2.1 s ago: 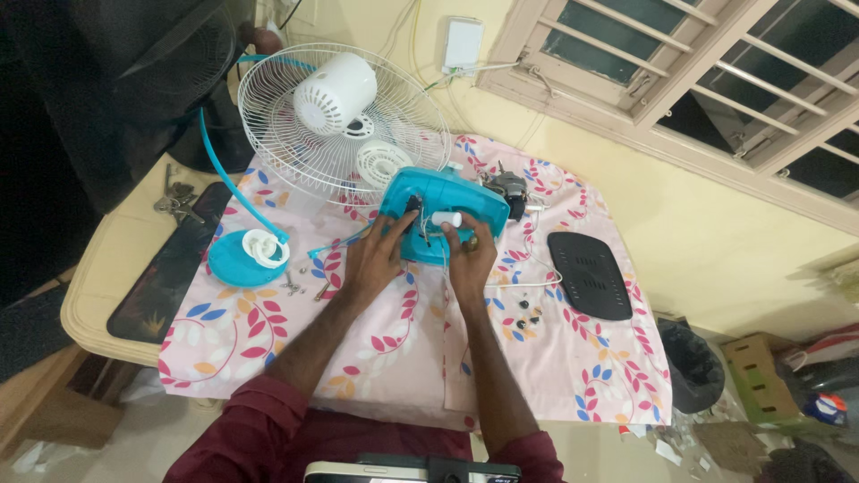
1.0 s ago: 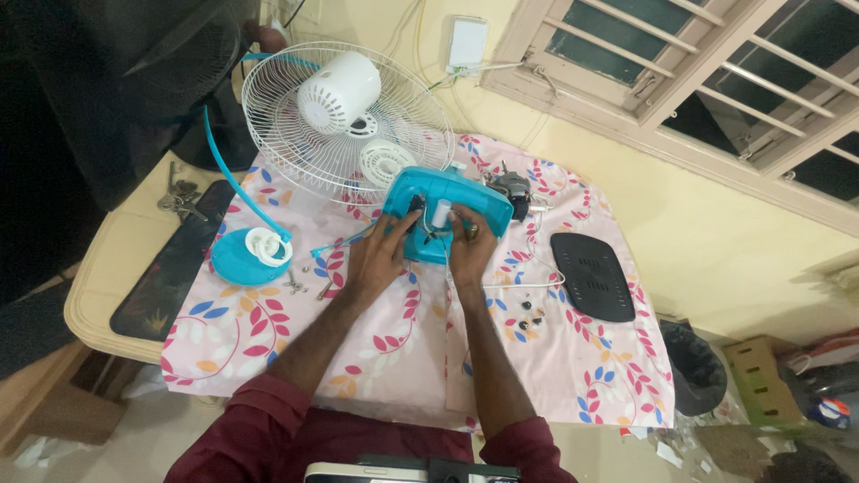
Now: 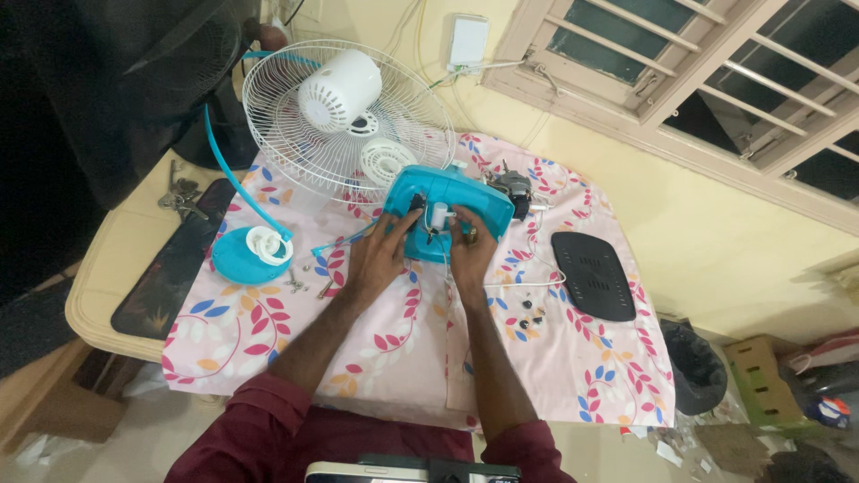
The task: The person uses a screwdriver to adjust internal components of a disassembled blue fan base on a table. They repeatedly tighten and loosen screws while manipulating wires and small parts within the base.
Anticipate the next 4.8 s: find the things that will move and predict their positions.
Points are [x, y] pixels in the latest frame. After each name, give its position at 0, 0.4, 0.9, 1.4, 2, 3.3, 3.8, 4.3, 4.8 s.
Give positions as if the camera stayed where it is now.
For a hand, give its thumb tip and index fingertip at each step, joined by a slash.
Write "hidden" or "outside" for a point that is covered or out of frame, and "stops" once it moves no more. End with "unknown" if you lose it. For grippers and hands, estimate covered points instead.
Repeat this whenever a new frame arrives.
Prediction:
yellow-handled screwdriver: [468, 235] [467, 249] [484, 252] [480, 267] [491, 266] [471, 266] [470, 265] [476, 274] [472, 282]
left hand: [401, 239]/[417, 207] [402, 239]/[418, 208] [399, 241]/[417, 208] [402, 239]/[409, 207] [399, 238]/[399, 217] [407, 237]/[404, 219] stops
right hand: [452, 220]/[456, 208] [454, 240]/[456, 220] [476, 249]/[475, 241] [504, 248]/[479, 261] [485, 248]/[469, 251] [459, 249]/[452, 256] [455, 250]/[451, 255] [465, 254]/[466, 255] [461, 262]/[462, 262]

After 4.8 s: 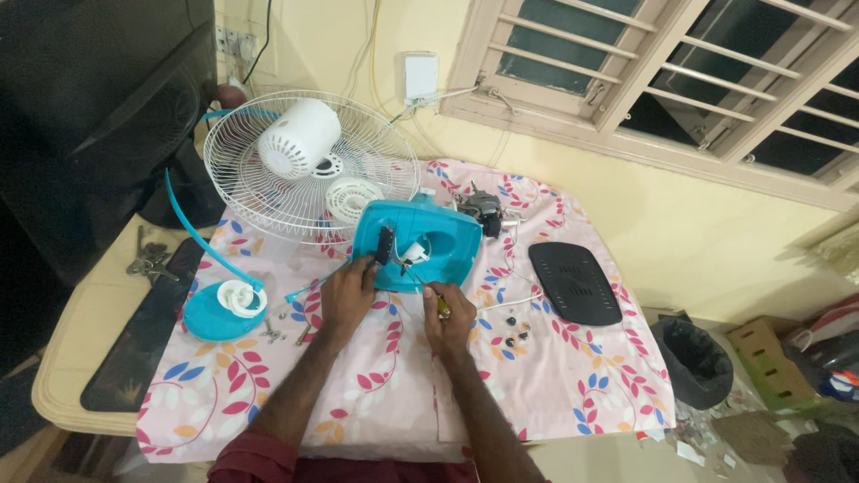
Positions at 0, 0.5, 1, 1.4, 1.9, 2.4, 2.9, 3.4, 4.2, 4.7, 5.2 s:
yellow-handled screwdriver: [442, 306] [436, 301] [433, 299] [460, 297] [471, 285] [452, 258] [423, 293] [441, 287] [423, 289] [423, 287] [417, 296]
black push-button switch block: [384, 244] [383, 245] [384, 243] [386, 243] [385, 243] [386, 243] [384, 244] [382, 242] [385, 244] [384, 251] [380, 276]
left hand: [373, 268]/[371, 259] [374, 269]/[370, 235] [369, 271]/[385, 234] [373, 268]/[381, 233] [376, 267]/[369, 238] [374, 261]/[372, 255] [385, 270]/[380, 270] [387, 270]/[383, 274] [385, 271]/[387, 259] [385, 272]/[385, 267] [375, 278]/[373, 260]
right hand: [428, 288]/[430, 287] [417, 284]/[421, 285] [415, 284]/[418, 285] [459, 281]/[451, 291] [457, 271]/[467, 274] [442, 255]/[440, 262] [406, 289]/[405, 287] [419, 278]/[423, 275] [407, 280]/[418, 260] [409, 274]/[413, 264] [407, 293]/[405, 281]

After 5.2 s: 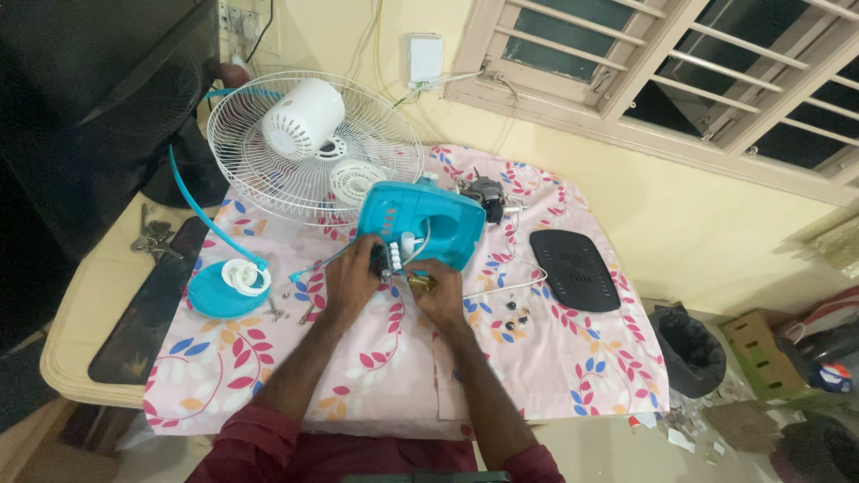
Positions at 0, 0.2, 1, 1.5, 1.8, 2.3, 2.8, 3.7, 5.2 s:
yellow-handled screwdriver: [420, 280] [429, 278] [418, 269] [414, 284] [419, 283] [407, 269] [411, 240] [407, 228] [416, 263]
black push-button switch block: [384, 259] [388, 272] [388, 275] [395, 270] [400, 261] [389, 248] [388, 233] [387, 227] [394, 235]
left hand: [379, 261]/[378, 243] [372, 260]/[378, 250] [373, 270]/[388, 254] [373, 269]/[385, 257] [369, 262]/[379, 250] [376, 255]/[379, 246] [376, 253]/[376, 243] [374, 248]/[375, 245] [386, 250]/[357, 223]
right hand: [411, 277]/[409, 265] [420, 267]/[423, 252] [419, 261]/[414, 247] [393, 286]/[403, 260] [398, 278]/[419, 263] [399, 253]/[402, 243] [399, 232]/[403, 218] [397, 222]/[403, 215] [402, 254]/[405, 237]

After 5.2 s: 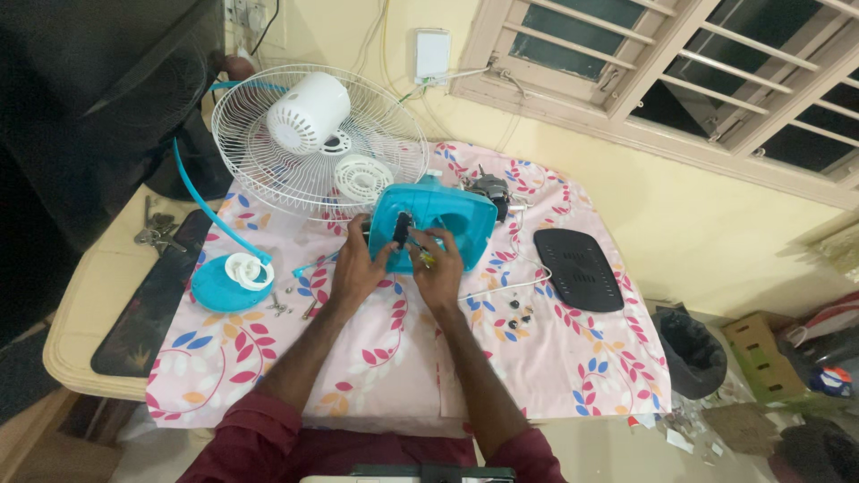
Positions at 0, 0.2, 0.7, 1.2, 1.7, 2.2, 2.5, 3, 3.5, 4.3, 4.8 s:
yellow-handled screwdriver: [424, 256] [419, 254] [469, 245] [491, 255] [489, 277] stops
small metal screw: hidden hidden hidden hidden hidden [526, 306] [527, 300] [534, 272] [408, 230] [408, 210] [402, 215]
left hand: [394, 243]/[366, 215] [391, 240]/[371, 210] [395, 237]/[374, 212] [395, 238]/[375, 213] [395, 239]/[375, 214] [395, 238]/[375, 213] [395, 239]/[375, 213] [395, 238]/[374, 212] [392, 237]/[368, 210] [389, 241]/[389, 226] [390, 238]/[388, 227]
right hand: [410, 247]/[413, 231] [408, 246]/[407, 226] [455, 238]/[465, 223] [488, 258]/[511, 246] [493, 266]/[501, 262] [534, 306]/[530, 298] [530, 306]/[530, 296] [536, 269]/[536, 274] [411, 235]/[412, 226] [410, 211]/[415, 206] [405, 215]/[409, 208]

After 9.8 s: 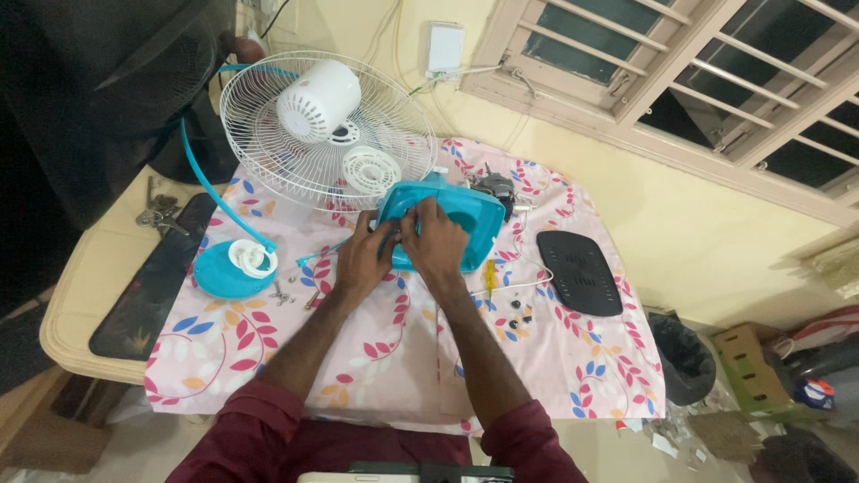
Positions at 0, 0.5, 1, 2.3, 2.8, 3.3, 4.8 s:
right hand: [410, 213]/[421, 216] [409, 212]/[419, 212] [409, 213]/[421, 214] outside [417, 219]/[422, 217] [401, 213]/[413, 208] [533, 312]/[536, 305]

